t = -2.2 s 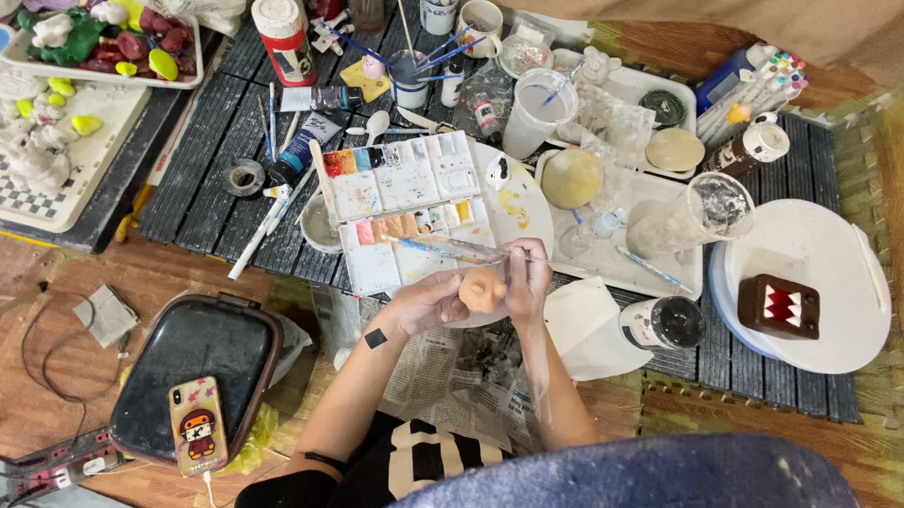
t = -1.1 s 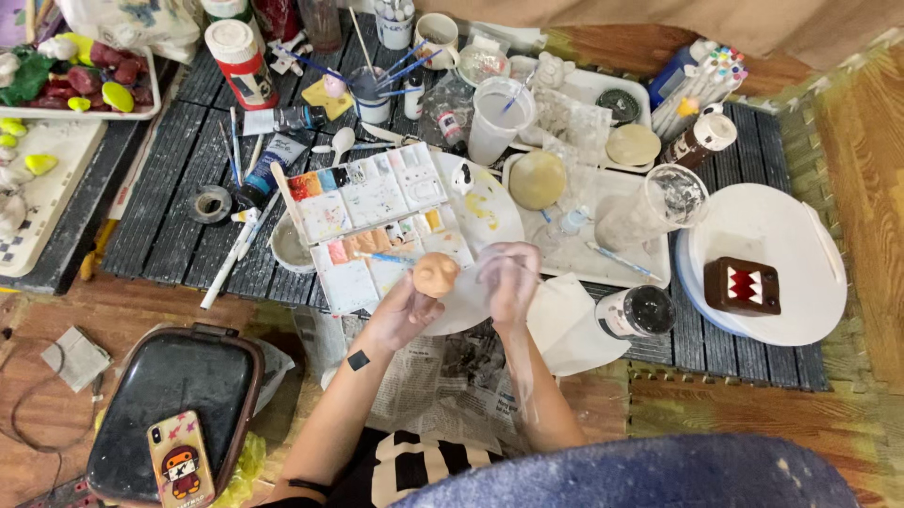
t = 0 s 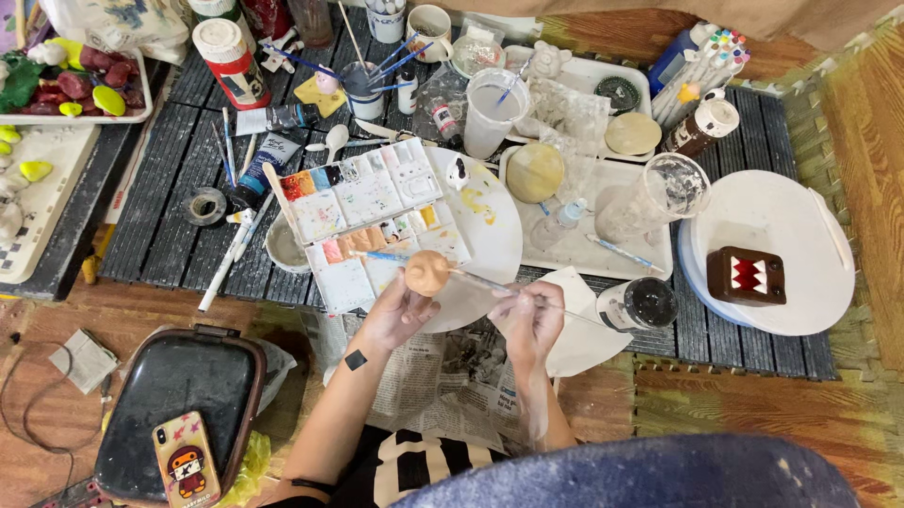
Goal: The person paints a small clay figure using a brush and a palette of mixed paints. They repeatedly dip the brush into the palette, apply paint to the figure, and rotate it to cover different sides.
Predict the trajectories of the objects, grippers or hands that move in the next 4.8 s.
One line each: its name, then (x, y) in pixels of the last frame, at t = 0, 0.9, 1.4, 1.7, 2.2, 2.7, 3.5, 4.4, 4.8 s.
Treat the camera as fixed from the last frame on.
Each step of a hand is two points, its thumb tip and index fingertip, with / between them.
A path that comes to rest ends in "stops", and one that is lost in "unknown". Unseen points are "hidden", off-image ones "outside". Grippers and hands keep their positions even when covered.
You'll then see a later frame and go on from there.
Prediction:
long thin grey paintbrush: (520, 296) (534, 293) (523, 288) (528, 289) (564, 296) (553, 284) (549, 222) (533, 251) (523, 274)
left hand: (396, 269)/(427, 280) (397, 271)/(428, 280) (406, 269)/(438, 282) (409, 267)/(441, 271) (402, 268)/(437, 269) (406, 265)/(439, 272) (407, 274)/(448, 277) (401, 265)/(441, 270) (387, 267)/(427, 265)
right hand: (525, 295)/(528, 290) (559, 295)/(554, 287) (534, 288)/(530, 284) (530, 286)/(527, 282) (557, 286)/(553, 284) (548, 274)/(545, 275) (535, 216)/(535, 220) (532, 261)/(523, 252) (492, 289)/(504, 276)

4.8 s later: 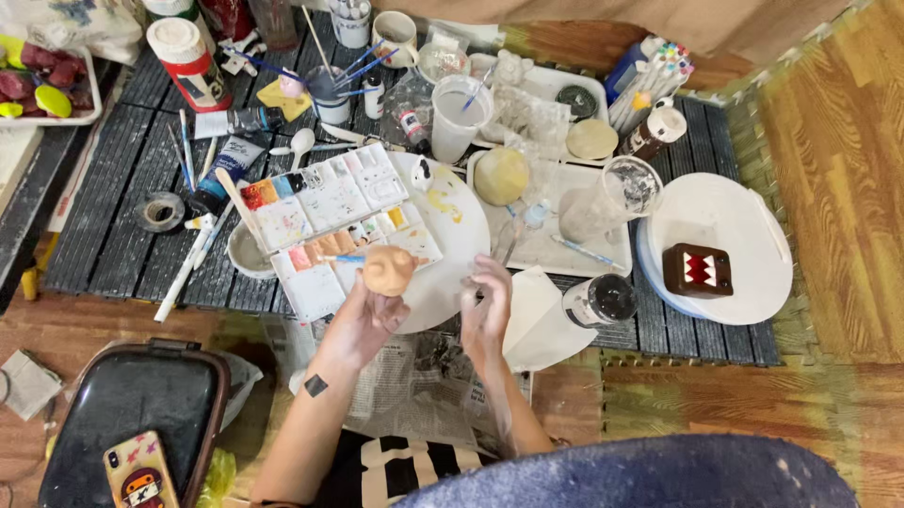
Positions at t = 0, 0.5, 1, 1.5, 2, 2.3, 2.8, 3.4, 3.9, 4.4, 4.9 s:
small peach clay figure: (387, 270) (441, 269) (477, 254) (483, 257) (477, 275) (473, 287) (469, 282) (463, 278) stops
long thin grey paintbrush: (494, 271) (494, 277) (513, 258) (519, 253) (535, 255) (529, 271) (519, 275) (536, 281) (607, 312) (561, 312) (559, 293)
white folding paint palette: (339, 230) (339, 230) (339, 230) (339, 230) (347, 213) (364, 202) stops
short blue paintbrush: (352, 258) (352, 258) (352, 258) (352, 258) (374, 246) (378, 240) stops
left hand: (359, 268)/(399, 265) (412, 272)/(448, 276) (447, 260)/(477, 274) (456, 255)/(484, 265) (413, 283)/(439, 269) (416, 300)/(421, 275) (436, 309)/(434, 284) (440, 315)/(437, 290) (442, 314)/(439, 291) (440, 315)/(440, 293) (438, 308)/(444, 295)
right hand: (464, 287)/(476, 274) (442, 301)/(475, 265) (462, 288)/(495, 248) (465, 275)/(497, 245) (461, 293)/(489, 263) (460, 305)/(488, 273) (449, 298)/(483, 273) (471, 318)/(506, 276) (608, 312)/(594, 286) (569, 303)/(559, 309) (557, 282)/(551, 285)

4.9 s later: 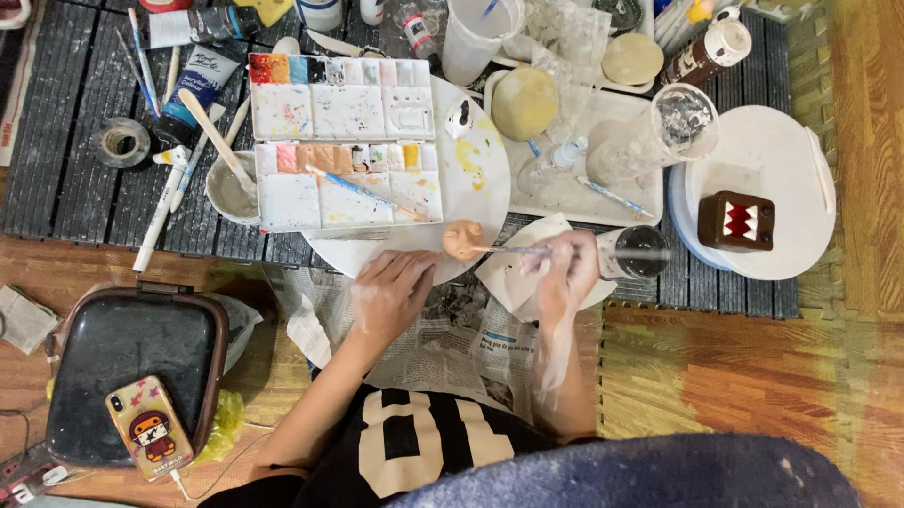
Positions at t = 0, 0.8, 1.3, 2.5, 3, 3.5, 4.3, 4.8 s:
long thin grey paintbrush: (565, 253) (559, 206) (567, 211) (346, 5) outside (450, 134) (427, 179) (557, 192)
left hand: (430, 268)/(436, 255) (427, 270)/(433, 255) (427, 270)/(431, 257) (430, 283)/(427, 263) (401, 265)/(400, 252) (362, 229)/(351, 207) (378, 235)/(357, 215) (377, 235)/(352, 211)
right hand: (563, 240)/(556, 242) (550, 198)/(545, 202) (565, 199)/(567, 201) (363, 1)/(367, 2) outside (445, 126)/(449, 122) (419, 179)/(423, 168) (573, 212)/(577, 208)

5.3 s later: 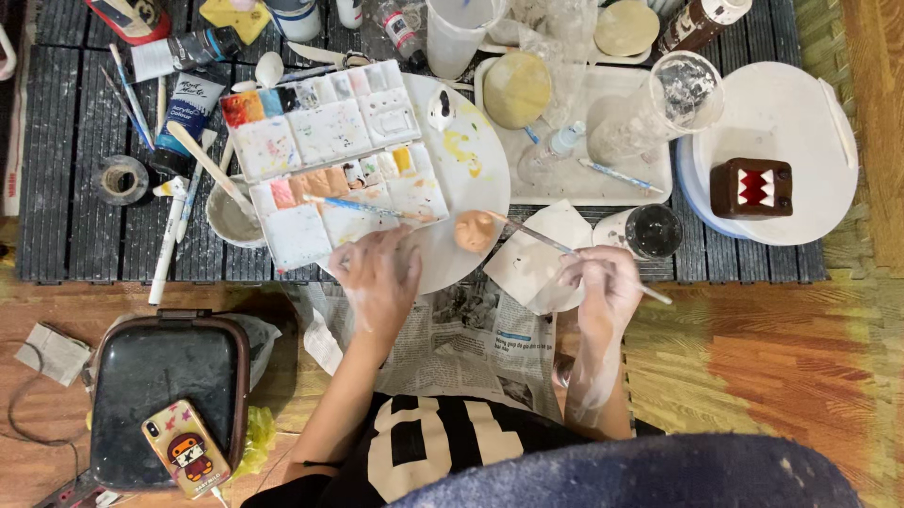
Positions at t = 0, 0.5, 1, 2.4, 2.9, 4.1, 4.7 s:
long thin grey paintbrush: (579, 257) (575, 246) (587, 211) (594, 251) (597, 255) (575, 266) (561, 281)
left hand: (416, 244)/(400, 227) (431, 250)/(427, 236) stops
right hand: (591, 255)/(587, 250) (561, 237)/(568, 233) (571, 207)/(573, 207) (595, 255)/(577, 243) (609, 259)/(589, 247) (583, 266)/(577, 258) (564, 284)/(567, 273)

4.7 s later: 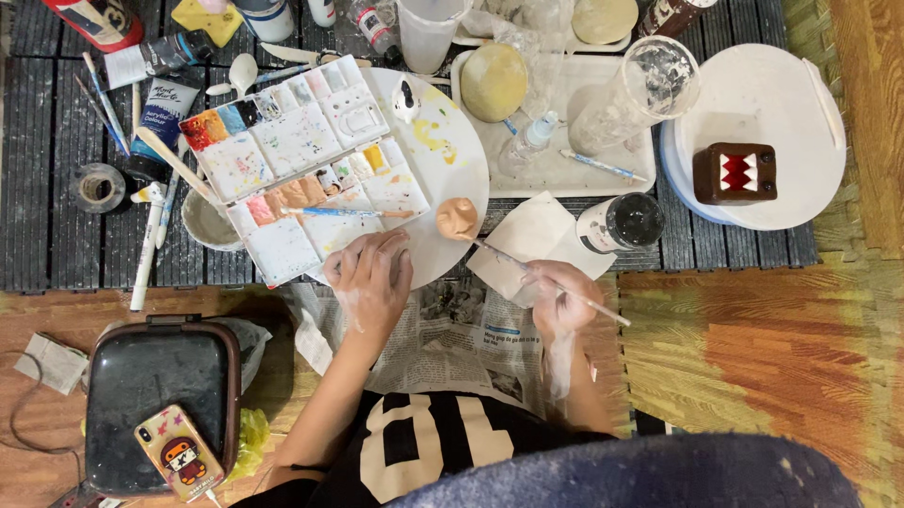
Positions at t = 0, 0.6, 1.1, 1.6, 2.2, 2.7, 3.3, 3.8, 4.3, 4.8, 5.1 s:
long thin grey paintbrush: (544, 278) (569, 256) (584, 264) (576, 280) (496, 328) (526, 324) (540, 292) (531, 308) (533, 293) (546, 277) (561, 277)
white folding paint palette: (304, 168) (304, 168) (307, 162) (326, 140) (336, 137) (335, 136) (335, 136) (324, 136) stops
short blue paintbrush: (349, 213) (349, 213) (347, 210) (336, 195) stops
left hand: (404, 251)/(403, 237) (405, 250)/(402, 238) (397, 252)/(390, 237) (374, 272)/(364, 258) (380, 286)/(365, 267) (380, 285)/(366, 264) (383, 283)/(368, 265) stops
right hand: (547, 281)/(550, 269) (576, 255)/(574, 250) (597, 263)/(591, 257) (593, 273)/(583, 274) (484, 323)/(496, 317) (518, 320)/(530, 313) (536, 284)/(541, 279) (534, 307)/(525, 299) (550, 289)/(536, 283) (561, 275)/(549, 268) (579, 278)/(568, 270)

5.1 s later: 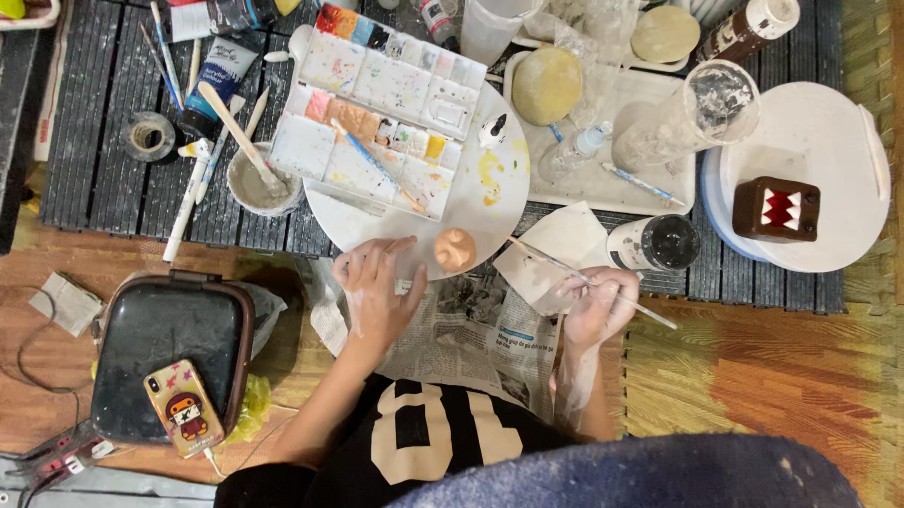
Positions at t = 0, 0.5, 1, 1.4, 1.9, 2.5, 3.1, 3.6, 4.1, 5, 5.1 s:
long thin grey paintbrush: (590, 282) (557, 314) (573, 297) (561, 291) (565, 298) (575, 295) (580, 281) (591, 268) (583, 263) (598, 273) (642, 305)
white folding paint palette: (377, 110) (370, 116) (355, 144) (352, 151) (349, 153) (349, 153) (349, 153) (349, 153) (349, 153) (358, 138) (361, 133)
short blue paintbrush: (377, 167) (380, 172) (392, 191) (395, 195) (394, 195) (394, 195) (394, 195) (394, 195) (394, 195) (390, 185) (388, 183)
left hand: (420, 264)/(409, 239) (447, 274)/(438, 240) (478, 270)/(480, 237) (481, 266)/(487, 230) (480, 264)/(487, 224) (482, 263)/(486, 226) (480, 262)/(485, 225) (480, 260)/(483, 224) (480, 261)/(482, 225) (467, 264)/(465, 234) (459, 271)/(453, 236)
right hand: (610, 285)/(598, 276) (571, 312)/(560, 305) (576, 305)/(575, 293) (556, 298)/(556, 282) (557, 292)/(556, 283) (570, 295)/(568, 283) (583, 286)/(581, 272) (598, 272)/(593, 261) (591, 265)/(584, 259) (621, 278)/(608, 268) (637, 284)/(627, 270)

